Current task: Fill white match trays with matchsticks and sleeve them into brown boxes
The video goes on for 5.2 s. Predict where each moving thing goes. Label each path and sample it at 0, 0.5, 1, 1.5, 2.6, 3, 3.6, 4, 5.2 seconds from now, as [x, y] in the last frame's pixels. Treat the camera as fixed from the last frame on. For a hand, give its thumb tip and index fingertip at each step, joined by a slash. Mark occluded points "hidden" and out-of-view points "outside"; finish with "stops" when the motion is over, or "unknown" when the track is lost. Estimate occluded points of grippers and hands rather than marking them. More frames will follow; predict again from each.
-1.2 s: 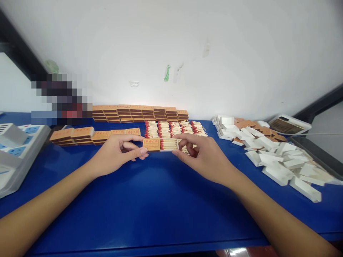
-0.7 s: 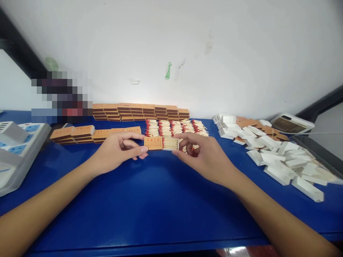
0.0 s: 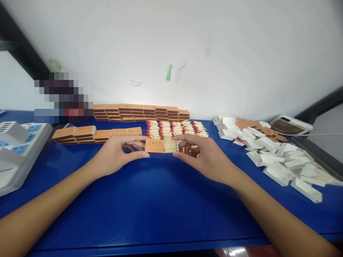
brown matchbox sleeve: [154, 146] [157, 147] [161, 156] [155, 155] [102, 131] stops
white tray filled with matches: [170, 146] [168, 147] [151, 155] [145, 154] hidden hidden hidden hidden hidden
left hand: [151, 153]/[150, 140] [154, 158]/[154, 147] [157, 166]/[156, 157] [150, 163]/[147, 152] [101, 137]/[95, 126] [97, 138]/[95, 125] [104, 139]/[100, 127] [101, 140]/[99, 126] [101, 141]/[100, 127]
right hand: [176, 153]/[172, 141] [167, 159]/[163, 140] [161, 167]/[164, 130] [164, 164]/[158, 136] [171, 157]/[165, 150] [172, 157]/[166, 152] [172, 158]/[166, 153] [172, 158]/[166, 154] [172, 159]/[167, 156]

